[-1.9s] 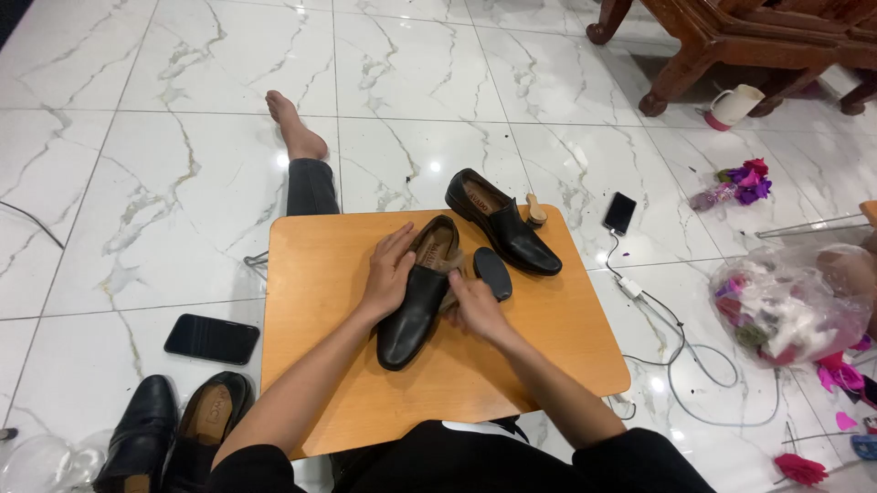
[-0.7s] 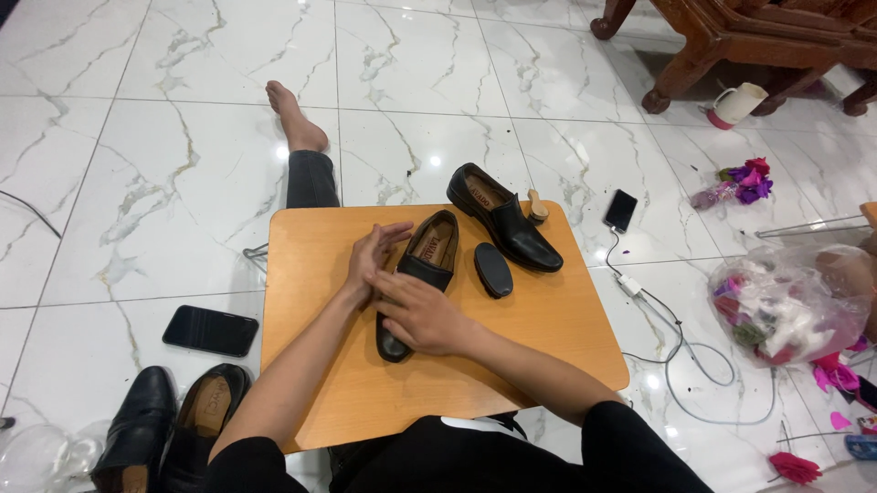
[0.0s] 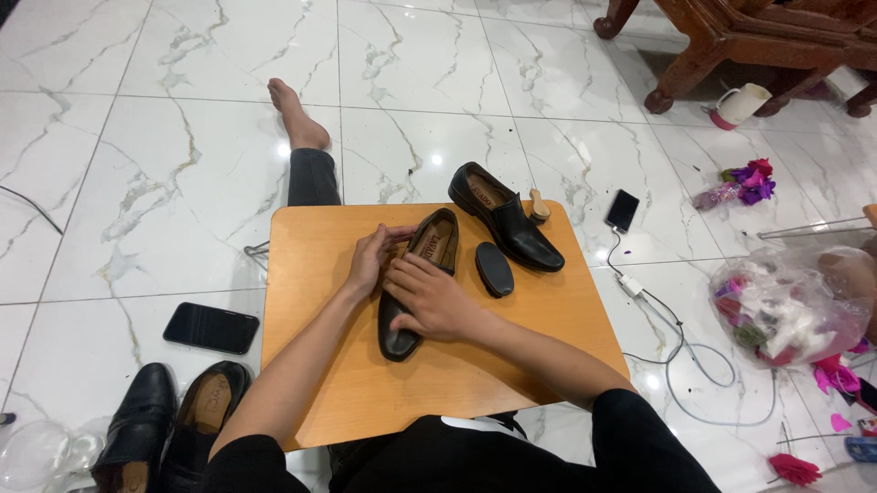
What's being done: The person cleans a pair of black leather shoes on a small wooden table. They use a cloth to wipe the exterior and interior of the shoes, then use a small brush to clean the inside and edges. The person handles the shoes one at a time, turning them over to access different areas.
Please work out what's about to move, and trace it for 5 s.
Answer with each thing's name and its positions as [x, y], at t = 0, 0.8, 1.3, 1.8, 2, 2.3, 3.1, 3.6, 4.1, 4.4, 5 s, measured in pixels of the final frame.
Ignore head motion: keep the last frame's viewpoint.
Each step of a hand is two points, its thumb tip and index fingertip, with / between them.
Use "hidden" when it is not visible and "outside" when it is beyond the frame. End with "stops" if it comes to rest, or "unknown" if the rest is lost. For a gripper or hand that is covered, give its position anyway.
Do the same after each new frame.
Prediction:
black leather loafer: [418, 283] [418, 289] [419, 294] [419, 295] [419, 295] [421, 293] [416, 274] [411, 262] stops
brown cloth: [395, 256] [394, 258] [431, 249] [441, 250] [443, 254] [458, 275] hidden hidden hidden hidden [438, 308]
left hand: [383, 221]/[415, 227] [370, 221]/[409, 229] [432, 275]/[397, 218] [443, 280]/[414, 224] [443, 279]/[415, 225] [446, 280]/[418, 227] [430, 254]/[411, 217] [384, 230]/[400, 242] [386, 229]/[399, 234] [363, 221]/[381, 218] [395, 232]/[397, 240]
right hand: [387, 331]/[390, 282] [382, 327]/[390, 284] [408, 219]/[430, 232] [456, 240]/[458, 255] [458, 255]/[459, 254] [474, 289]/[463, 276] [411, 268]/[445, 235] [397, 331]/[388, 294] [397, 251]/[396, 211] [389, 307]/[379, 266] [431, 283]/[425, 246]

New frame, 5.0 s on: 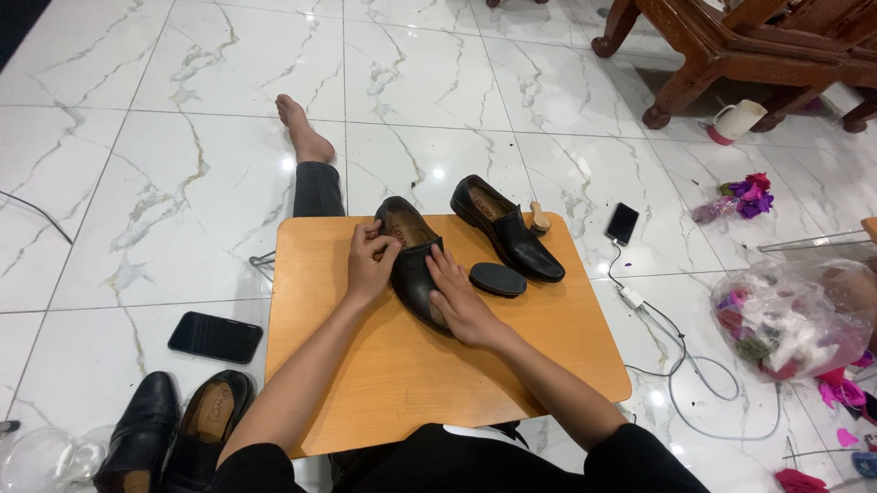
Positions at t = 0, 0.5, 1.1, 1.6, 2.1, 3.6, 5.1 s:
black leather loafer: [417, 268] [400, 272] [389, 279] [389, 278] [400, 293] [397, 287] [431, 277]
brown cloth: [438, 315] [418, 246] [401, 228] hidden hidden hidden hidden
left hand: [397, 240]/[399, 248] [376, 237]/[380, 251] [370, 240]/[380, 250] [376, 244]/[386, 250] [377, 235]/[402, 234] [366, 258]/[354, 270] [358, 271]/[376, 257]
right hand: [432, 290]/[426, 254] [421, 230]/[423, 200] [403, 211]/[402, 182] [389, 318]/[383, 281] [380, 300]/[356, 285] [403, 303]/[412, 259] [451, 307]/[417, 297]

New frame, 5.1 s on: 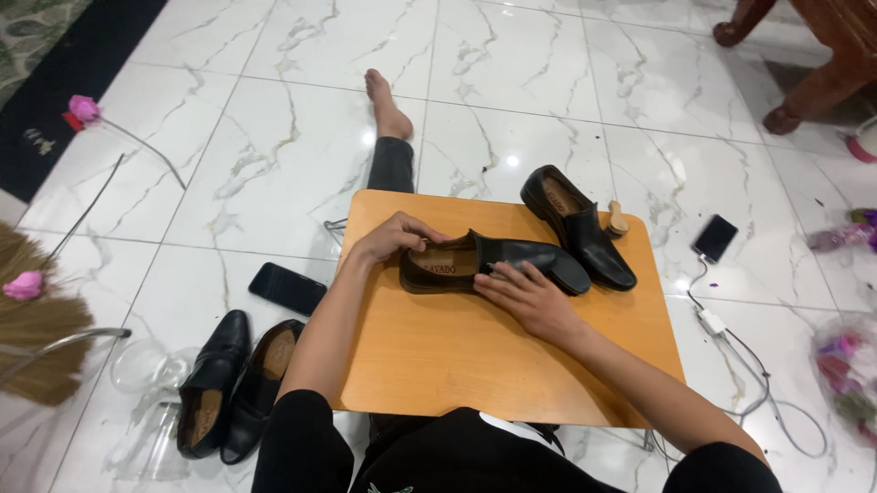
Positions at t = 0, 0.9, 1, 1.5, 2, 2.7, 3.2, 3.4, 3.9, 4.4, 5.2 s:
black leather loafer: [491, 264] [473, 270] [472, 270] [476, 272] [472, 273] [467, 288] [465, 297] [464, 302] [446, 301] [436, 248] [427, 244]
black oval shoe brush: [570, 278] [570, 278] [570, 278] [570, 278] [570, 278] [570, 278] [570, 278] [570, 278] [570, 278] [564, 271] [524, 298]
left hand: [420, 250]/[439, 238] [426, 249]/[438, 244] [426, 249]/[439, 244] [428, 250]/[442, 244] [428, 246]/[446, 233] [430, 239]/[443, 232] [429, 226]/[437, 213] [432, 222]/[433, 195] [436, 234]/[431, 211] [394, 231]/[394, 229] [554, 231]/[568, 215]
right hand: [506, 297]/[473, 283] [465, 255]/[460, 225] [476, 260]/[470, 234] [529, 254]/[520, 231] [476, 231]/[465, 225] [515, 339]/[529, 303] [470, 259]/[465, 225] [446, 223]/[432, 198] [508, 303]/[490, 288] [555, 277]/[565, 268] [533, 305]/[534, 280]

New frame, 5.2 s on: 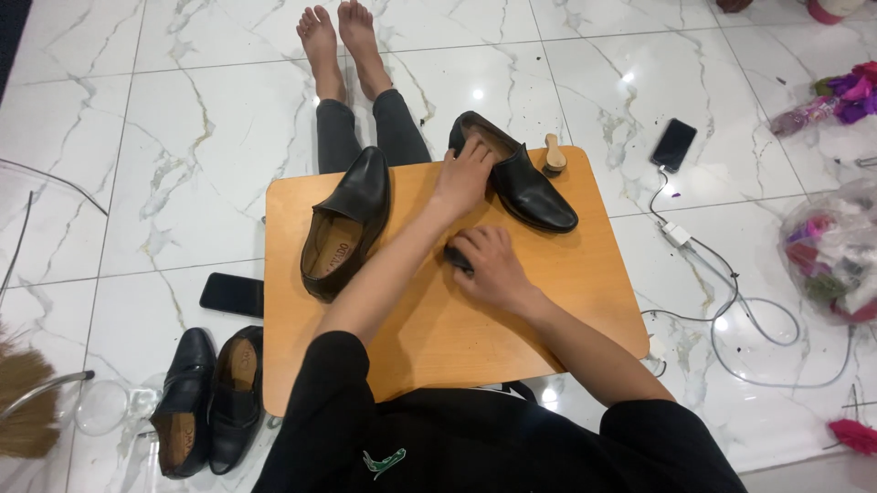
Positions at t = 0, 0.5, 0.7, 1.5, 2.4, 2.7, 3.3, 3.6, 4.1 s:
black leather loafer: [514, 174] [455, 203] [447, 229] [430, 240] [435, 256] [442, 248] [435, 246] [440, 251] [430, 244]
black oval shoe brush: [463, 256] [466, 253] [494, 218] [437, 252] [451, 235] [403, 301] [419, 275] [424, 275] [467, 224]
left hand: [478, 180]/[490, 158] [447, 207]/[428, 217] [426, 232]/[426, 245] [390, 240]/[427, 264] [381, 233]/[407, 284] [377, 233]/[411, 284] [383, 246]/[423, 269] [386, 262]/[419, 290] [407, 291]/[417, 271]
right hand: [456, 270]/[451, 244] [465, 259]/[465, 239] [489, 224]/[492, 212] [434, 283]/[419, 280] [430, 269]/[431, 251] [398, 354]/[389, 334] [407, 314]/[399, 281] [409, 304]/[399, 287] [453, 237]/[449, 217]

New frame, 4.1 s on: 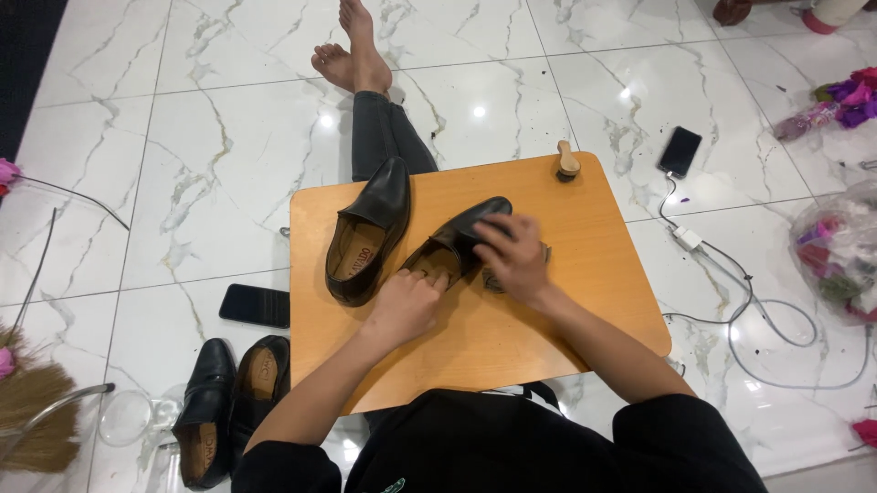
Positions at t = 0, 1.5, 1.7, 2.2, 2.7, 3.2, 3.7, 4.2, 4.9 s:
black leather loafer: [454, 251] [448, 256] [447, 254] [456, 279] [454, 286] [451, 283] [444, 284] [453, 291] [447, 292]
black oval shoe brush: [491, 230] [431, 233] [421, 241] [497, 253] [425, 246] [471, 255] [476, 273] [476, 266] [462, 305]
left hand: [431, 298]/[440, 278] [442, 294]/[444, 280] [440, 294]/[443, 278] [430, 300]/[442, 272] [473, 297]/[445, 284] [472, 292]/[441, 281] [463, 295]/[443, 283] [464, 295]/[439, 292] [452, 314]/[434, 293]
right hand: [476, 243]/[473, 223] [441, 232]/[418, 222] [429, 238]/[404, 231] [503, 263]/[487, 245] [429, 242]/[415, 233] [472, 264]/[457, 247] [486, 287]/[472, 267] [462, 277]/[477, 261] [445, 331]/[469, 319]

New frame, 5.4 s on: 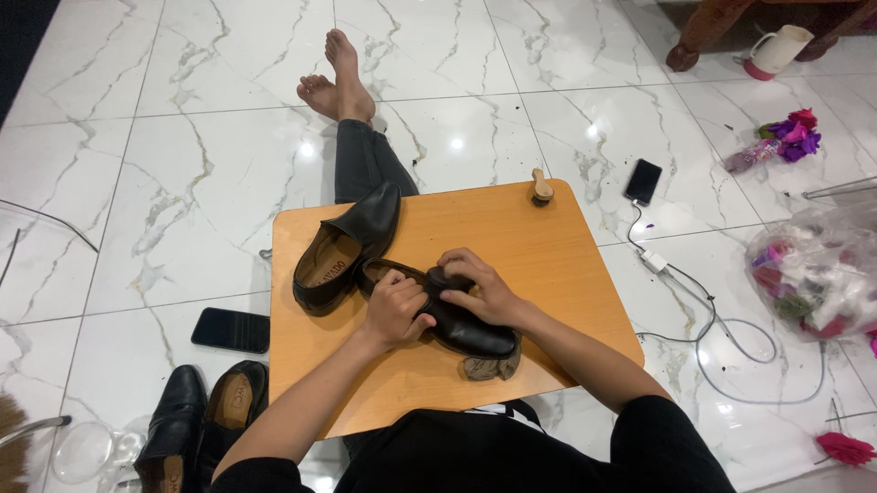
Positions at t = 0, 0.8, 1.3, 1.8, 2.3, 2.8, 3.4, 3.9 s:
black oval shoe brush: [451, 279] [440, 329] [444, 303] [463, 275] [505, 320] [441, 300] [439, 291] [510, 322]
left hand: [442, 325]/[419, 310] [423, 324]/[423, 308] [438, 343]/[439, 291] [454, 320]/[430, 291] [448, 310]/[433, 284] [439, 339]/[427, 298] [448, 336]/[425, 298] [450, 321]/[431, 293]
right hand: [442, 294]/[442, 276] [445, 348]/[434, 340] [450, 322]/[436, 314] [468, 289]/[463, 282] [496, 351]/[510, 328] [430, 330]/[442, 307] [429, 322]/[439, 303] [498, 352]/[513, 334]

